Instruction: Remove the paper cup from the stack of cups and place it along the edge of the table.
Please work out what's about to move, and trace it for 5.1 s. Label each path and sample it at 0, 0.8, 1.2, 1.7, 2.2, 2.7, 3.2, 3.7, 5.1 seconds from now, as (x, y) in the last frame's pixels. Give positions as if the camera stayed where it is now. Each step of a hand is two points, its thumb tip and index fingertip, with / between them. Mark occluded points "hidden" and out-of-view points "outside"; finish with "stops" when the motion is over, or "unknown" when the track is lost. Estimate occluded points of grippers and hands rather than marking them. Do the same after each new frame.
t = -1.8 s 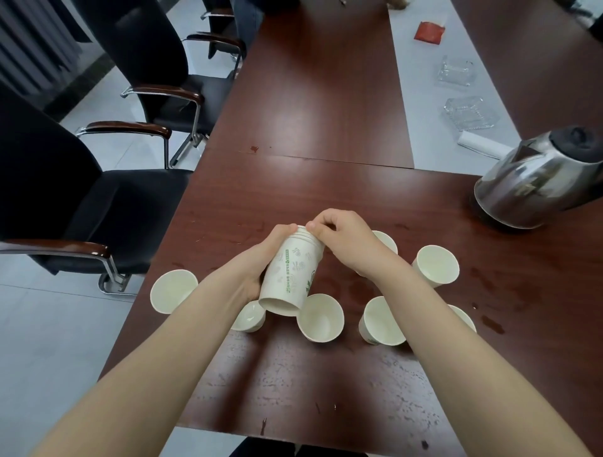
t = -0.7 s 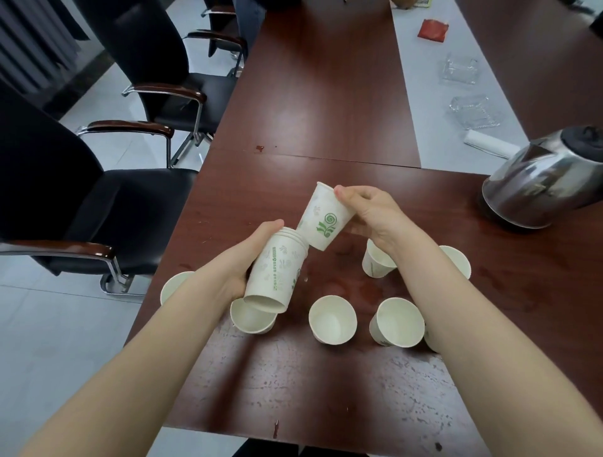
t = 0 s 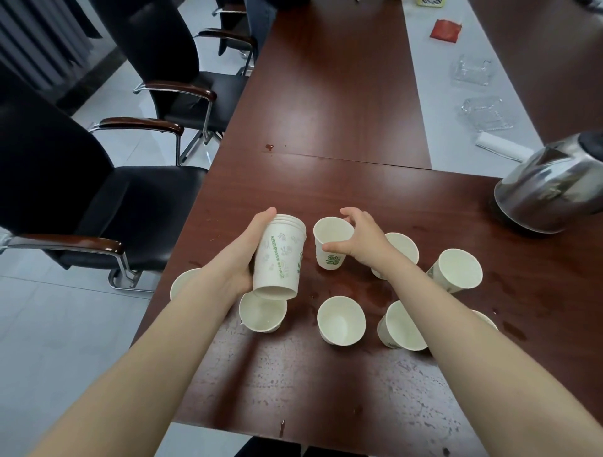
stack of white paper cups, down to its bottom cup: (280, 256) (283, 267) (271, 272) (239, 272) (243, 276) (232, 267) (205, 263) stops
white paper cup with green print: (333, 242) (319, 253) stops
white paper cup with green print: hidden hidden hidden hidden (258, 222) (260, 205) (263, 232) (272, 238) (264, 247)
left hand: (280, 210)/(301, 239) (290, 219)/(299, 244) (275, 220)/(291, 249) (246, 230)/(261, 251) (252, 234)/(267, 249) (239, 224)/(254, 241) (209, 220)/(222, 243) (210, 224)/(226, 247) (217, 241)/(224, 256)
right hand: (321, 247)/(339, 209) (319, 223)/(314, 215) (284, 234)/(282, 240) (256, 227)/(260, 239) (263, 204)/(269, 217) (266, 185)/(266, 202) (254, 223)/(278, 204) (263, 245)/(282, 213) (213, 222)/(213, 233)

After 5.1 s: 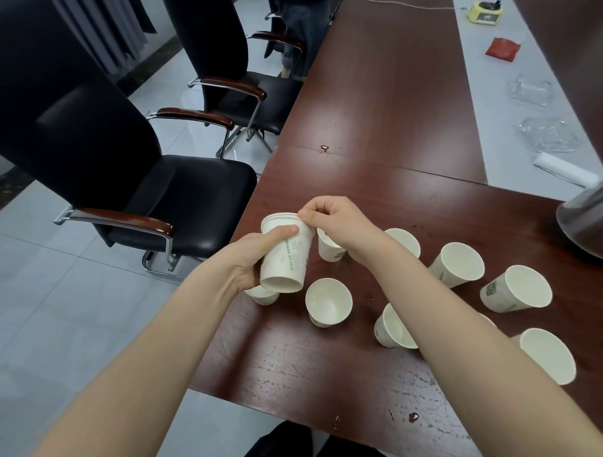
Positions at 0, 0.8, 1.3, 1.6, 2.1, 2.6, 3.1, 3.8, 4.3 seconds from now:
stack of white paper cups, down to its bottom cup: (286, 253) (286, 246) (294, 261) (295, 257) (296, 260) (284, 251) (242, 226) (227, 228) (234, 225)
white paper cup with green print: hidden hidden hidden hidden (315, 213) (305, 204) (293, 189) (274, 219) (271, 222)
left hand: (299, 230)/(301, 245) (301, 225)/(301, 238) (315, 251)/(312, 244) (316, 247)/(315, 246) (319, 250)/(317, 238) (309, 244)/(295, 222) (259, 210)/(257, 203) (246, 207)/(232, 204) (246, 203)/(240, 199)
right hand: (298, 211)/(301, 221) (295, 203)/(298, 216) (300, 216)/(304, 228) (306, 208)/(314, 222) (319, 192)/(324, 207) (303, 192)/(303, 198) (287, 182)/(301, 160) (263, 228)/(271, 194) (264, 243)/(269, 187)

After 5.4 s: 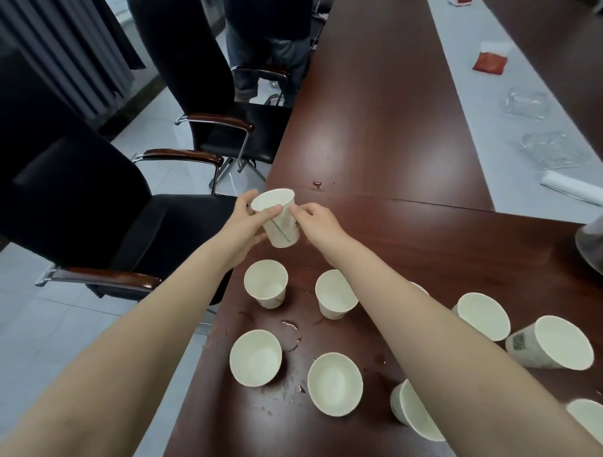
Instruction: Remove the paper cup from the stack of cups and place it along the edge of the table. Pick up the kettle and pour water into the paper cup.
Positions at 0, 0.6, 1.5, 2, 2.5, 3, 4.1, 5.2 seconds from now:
stack of white paper cups, down to its bottom cup: (277, 217) (279, 234) stops
steel kettle with black lid and handle: (593, 245) (593, 245) (593, 245) (593, 245) (593, 245) (593, 245) outside outside
left hand: (280, 208)/(262, 194) (290, 244)/(270, 221) (284, 234)/(257, 215) (292, 168)/(275, 159) outside outside outside outside
right hand: (291, 204)/(289, 213) (292, 232)/(293, 235) (296, 229)/(300, 235) (393, 219)/(389, 213) outside outside outside outside

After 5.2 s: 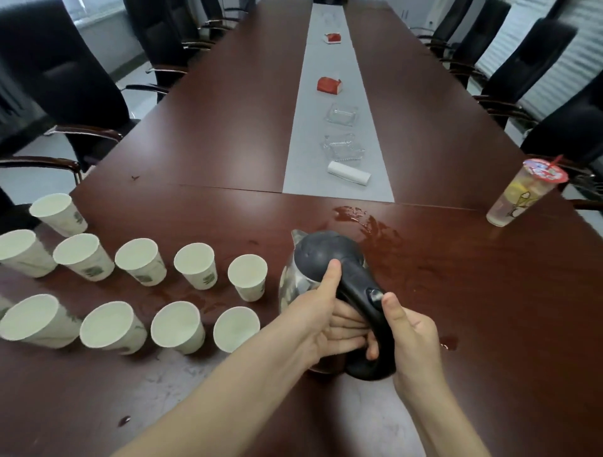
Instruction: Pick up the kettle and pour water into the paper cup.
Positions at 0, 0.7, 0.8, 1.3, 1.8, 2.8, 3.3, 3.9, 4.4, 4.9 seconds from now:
steel kettle with black lid and handle: (326, 294) (297, 381) (297, 381) (306, 384) (304, 396) (283, 428) (285, 431) (287, 434) (290, 435) (295, 431)
left hand: (337, 258)/(374, 318) (325, 363)/(336, 427) (325, 367)/(335, 427) (332, 382)/(345, 441) (326, 369)/outside (290, 363)/outside (283, 356)/(329, 454) (282, 352)/(327, 449) (284, 350)/(330, 443) (284, 346)/(331, 434)
right hand: (385, 298)/(364, 335) (360, 429)/outside (351, 436)/outside (336, 407)/outside (346, 404)/outside (299, 390)/outside (292, 378)/outside (290, 368)/outside (291, 362)/outside (292, 356)/(317, 435)

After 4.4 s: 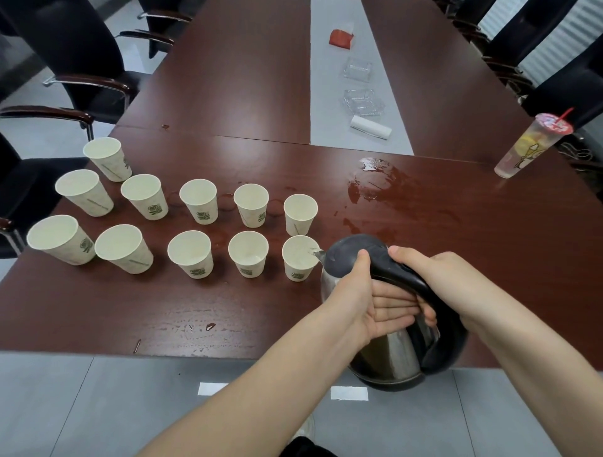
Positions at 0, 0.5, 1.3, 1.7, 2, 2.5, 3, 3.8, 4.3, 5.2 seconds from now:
steel kettle with black lid and handle: (375, 310) (377, 309) (376, 308) (379, 304) (373, 290) (378, 268) (376, 240) (373, 233) stops
left hand: (369, 249)/(417, 304) (367, 248)/(415, 300) (365, 248)/(415, 298) (370, 247)/(418, 299) (376, 246)/(422, 295) (388, 225)/(429, 271) (374, 197)/(415, 234) (361, 187)/(401, 217) stops
right hand: (385, 251)/(417, 303) (384, 248)/(412, 295) (382, 248)/(412, 295) (389, 248)/(417, 300) (398, 251)/(426, 303) (409, 230)/(433, 282) (391, 196)/(416, 234) (372, 180)/(393, 210) (371, 178)/(394, 208) (367, 179)/(392, 207)

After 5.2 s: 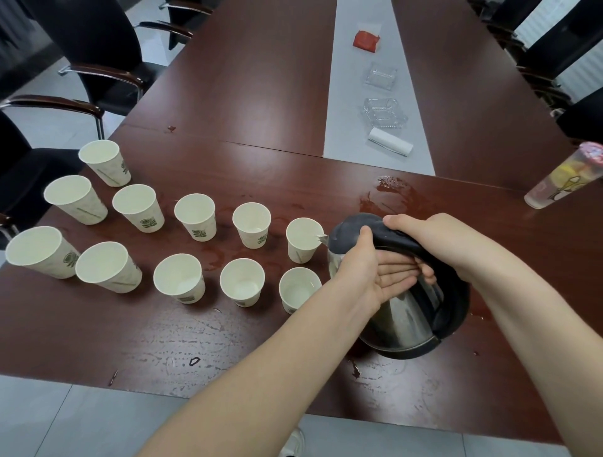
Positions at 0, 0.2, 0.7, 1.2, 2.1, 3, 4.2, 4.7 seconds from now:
steel kettle with black lid and handle: (385, 284) (385, 283) (383, 280) (383, 272) (318, 366) (221, 407) (235, 392) (239, 394)
left hand: (370, 227)/(416, 265) (369, 226)/(414, 264) (372, 223)/(416, 263) (391, 225)/(434, 269) (357, 292)/(387, 390) (261, 321)/(263, 421) (267, 307)/(275, 391) (268, 308)/(278, 392)
right hand: (382, 221)/(409, 259) (381, 221)/(405, 258) (385, 219)/(407, 256) (410, 225)/(435, 277) (372, 310)/(381, 403) (254, 339)/(246, 431) (260, 310)/(254, 390) (261, 310)/(258, 391)

